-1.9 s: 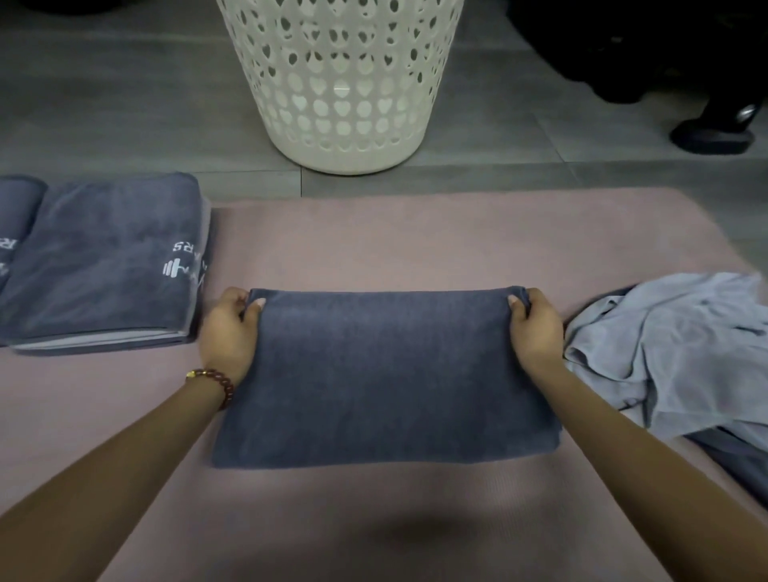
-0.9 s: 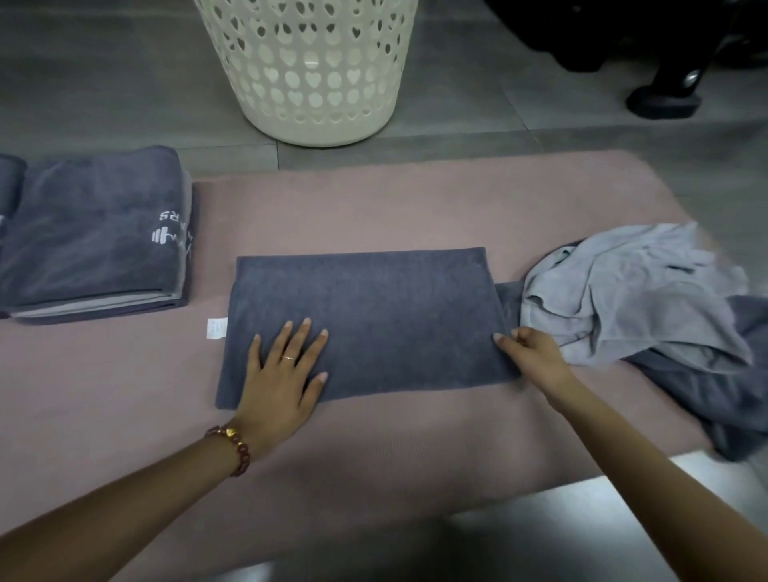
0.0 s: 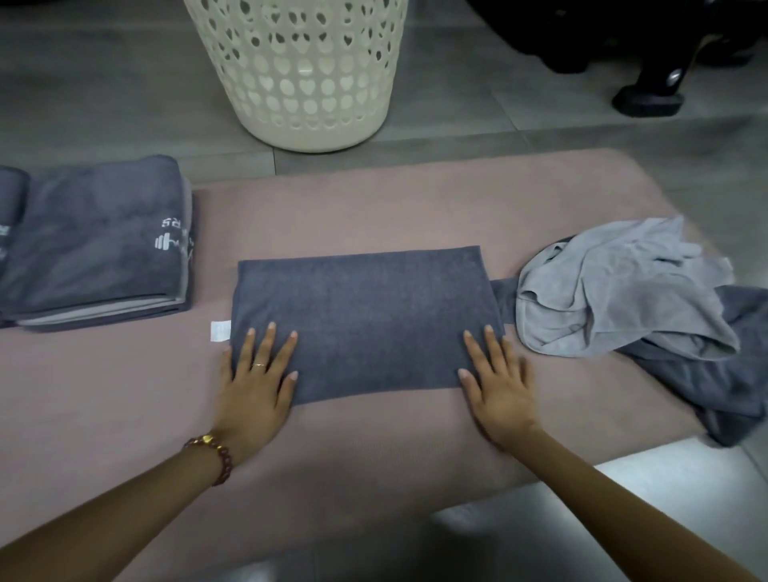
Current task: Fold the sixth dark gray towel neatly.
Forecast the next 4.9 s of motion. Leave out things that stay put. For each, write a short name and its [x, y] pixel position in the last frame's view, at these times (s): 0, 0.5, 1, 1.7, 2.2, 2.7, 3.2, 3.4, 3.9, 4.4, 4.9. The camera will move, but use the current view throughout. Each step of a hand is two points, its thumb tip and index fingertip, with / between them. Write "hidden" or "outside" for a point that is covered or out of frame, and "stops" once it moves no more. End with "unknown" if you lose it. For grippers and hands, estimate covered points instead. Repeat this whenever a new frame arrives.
dark gray towel: [365, 323] [366, 324] [367, 326] [315, 311] [299, 324] [294, 325] [302, 330] [302, 328] [303, 325] [287, 237] [269, 239]
left hand: [293, 374]/[287, 340] [252, 379]/[232, 349] [233, 382]/[228, 345] [230, 303]/[263, 316] [253, 331]/[255, 299] [236, 334]/[238, 303] [295, 297]/[282, 252] [290, 299]/[280, 259] [268, 375]/[248, 329] [248, 280]/[231, 228] [278, 299]/[260, 266]
right hand: [462, 367]/[471, 330] [491, 352]/[512, 339] [480, 353]/[509, 358] [304, 313]/[304, 297] [311, 362]/[328, 304] [300, 363]/[306, 316] [311, 285]/[328, 242] [311, 298]/[330, 247] [338, 325]/[333, 291] [325, 246]/[307, 200] [312, 280]/[312, 258]

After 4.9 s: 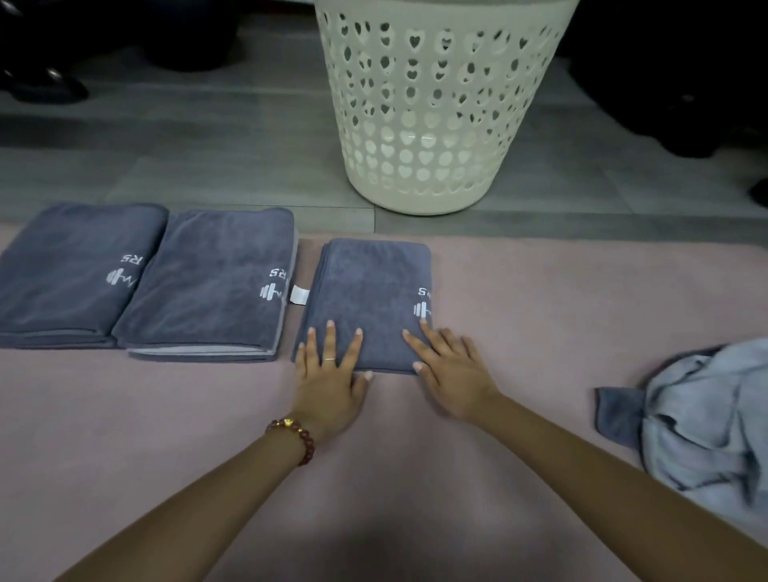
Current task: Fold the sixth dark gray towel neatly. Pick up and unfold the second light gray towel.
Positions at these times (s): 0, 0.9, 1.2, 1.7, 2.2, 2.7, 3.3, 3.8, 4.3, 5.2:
dark gray towel: [370, 304] [385, 326] stops
light gray towel: [713, 426] outside [749, 431] [643, 392] [619, 464] [654, 462] outside outside [599, 523] outside
left hand: [371, 371]/[353, 329] [742, 504]/[696, 362] [705, 408]/[732, 411] [681, 228]/[644, 242] [597, 452]/[579, 409] [671, 378]/[687, 346] [621, 229]/[646, 185] [763, 216]/[724, 106] outside/[485, 486] outside
right hand: [414, 361]/[407, 329] outside outside/[706, 313] [714, 453]/[686, 433] [705, 442]/[713, 408] [710, 433]/[728, 434] outside outside outside [706, 571]/outside

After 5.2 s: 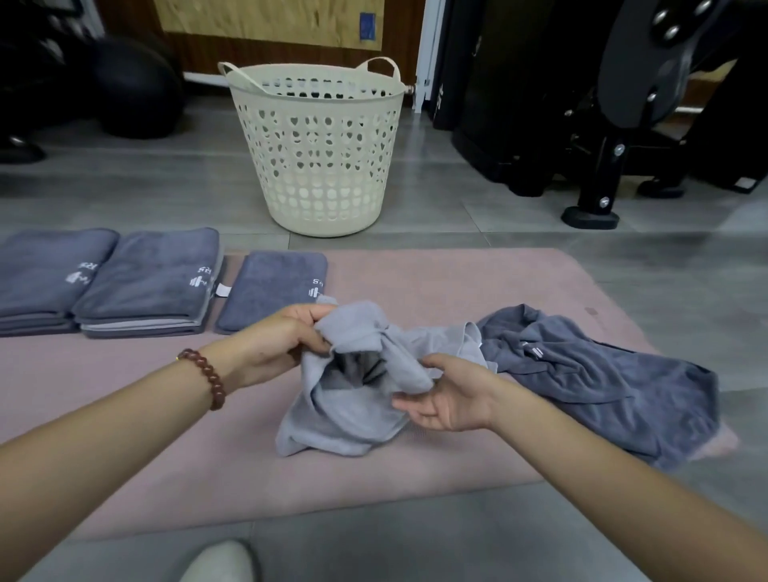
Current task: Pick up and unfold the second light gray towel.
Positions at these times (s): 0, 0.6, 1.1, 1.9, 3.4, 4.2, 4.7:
light gray towel: [360, 378] [374, 383] [364, 333] [385, 330] outside [403, 355] [415, 364]
left hand: [327, 359]/[366, 334] [422, 301]/[417, 231] [354, 172]/[374, 171] [279, 197]/[289, 189] outside [346, 329]/[333, 345] [345, 330]/[332, 338]
right hand: [411, 366]/[405, 380] [407, 280]/[374, 274] [382, 353]/[384, 329] [512, 279]/[514, 287] outside unknown

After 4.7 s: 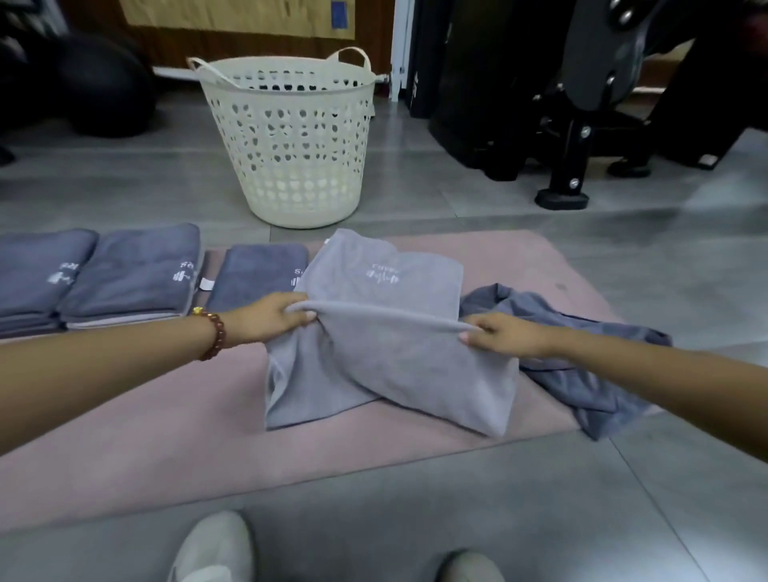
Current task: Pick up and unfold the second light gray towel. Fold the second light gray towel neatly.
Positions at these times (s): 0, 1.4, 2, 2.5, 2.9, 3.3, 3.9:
light gray towel: [390, 338] [393, 335] [395, 295] [397, 310] [392, 294] [387, 270] [433, 173]
left hand: [323, 310]/[312, 319] [313, 250]/[310, 253] [335, 224]/[331, 228] [341, 240]/[340, 251] [337, 209]/[335, 221] [298, 174]/[302, 182] [284, 51]/[296, 52]
right hand: [457, 337]/[469, 347] [493, 269]/[492, 267] [479, 242]/[477, 246] [445, 259]/[450, 264] [421, 245]/[422, 259] [484, 216]/[483, 232] [605, 108]/[595, 104]

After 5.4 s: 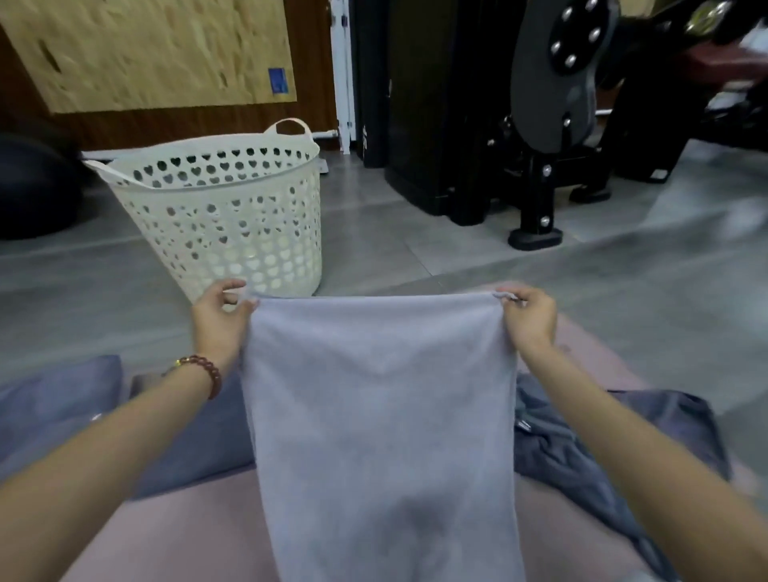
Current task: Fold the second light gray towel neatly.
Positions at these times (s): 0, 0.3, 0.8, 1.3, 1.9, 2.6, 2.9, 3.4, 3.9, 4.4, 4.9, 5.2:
light gray towel: [384, 432] [378, 420] [383, 415] [387, 424] [380, 444] [390, 446] [389, 446] [387, 446] [377, 457] [376, 460] [376, 464] [375, 467]
left hand: [250, 297]/[245, 284] [265, 311]/[265, 309] [276, 349]/[288, 340] [280, 334]/[280, 336] [333, 475]/[305, 446] [335, 562]/[346, 534] [328, 571]/[367, 548] [322, 538]/[340, 523] [191, 581]/[199, 567] [225, 575]/outside [216, 570]/[236, 568] [216, 574]/[230, 575]
right hand: [508, 301]/[494, 292] [466, 303]/[453, 295] [453, 336]/[454, 332] [459, 328]/[457, 330] [434, 456]/[441, 416] [486, 550]/[500, 518] [493, 543]/[498, 532] [488, 556]/[498, 568] [514, 533]/[538, 580] [514, 540]/[547, 574] [528, 530]/[557, 573] [525, 538]/outside

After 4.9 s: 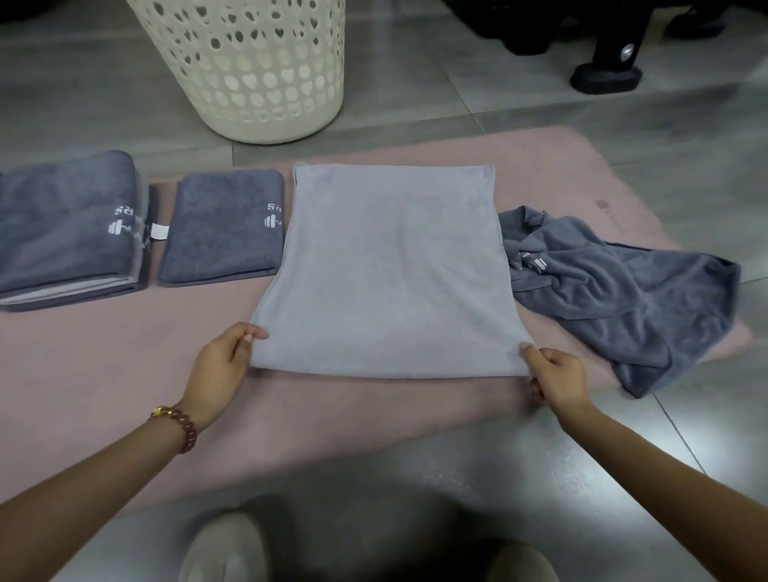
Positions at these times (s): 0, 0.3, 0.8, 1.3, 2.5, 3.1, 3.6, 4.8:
light gray towel: [392, 274] [392, 274] [391, 265] [391, 244] [401, 303] [400, 304] [399, 307] [382, 199]
left hand: [247, 338]/[263, 339] [247, 337]/[259, 339] [257, 316]/[260, 314] [260, 298]/[245, 307] [275, 260]/[271, 254] [297, 245]/[290, 254] [310, 270]/[308, 262] [229, 156]/[217, 145]
right hand: [525, 344]/[543, 373] [521, 348]/[538, 382] [522, 324]/[539, 326] [523, 311]/[513, 283] [507, 237]/[508, 241] [483, 225]/[492, 225] [479, 254]/[501, 249] [532, 175]/[553, 172]

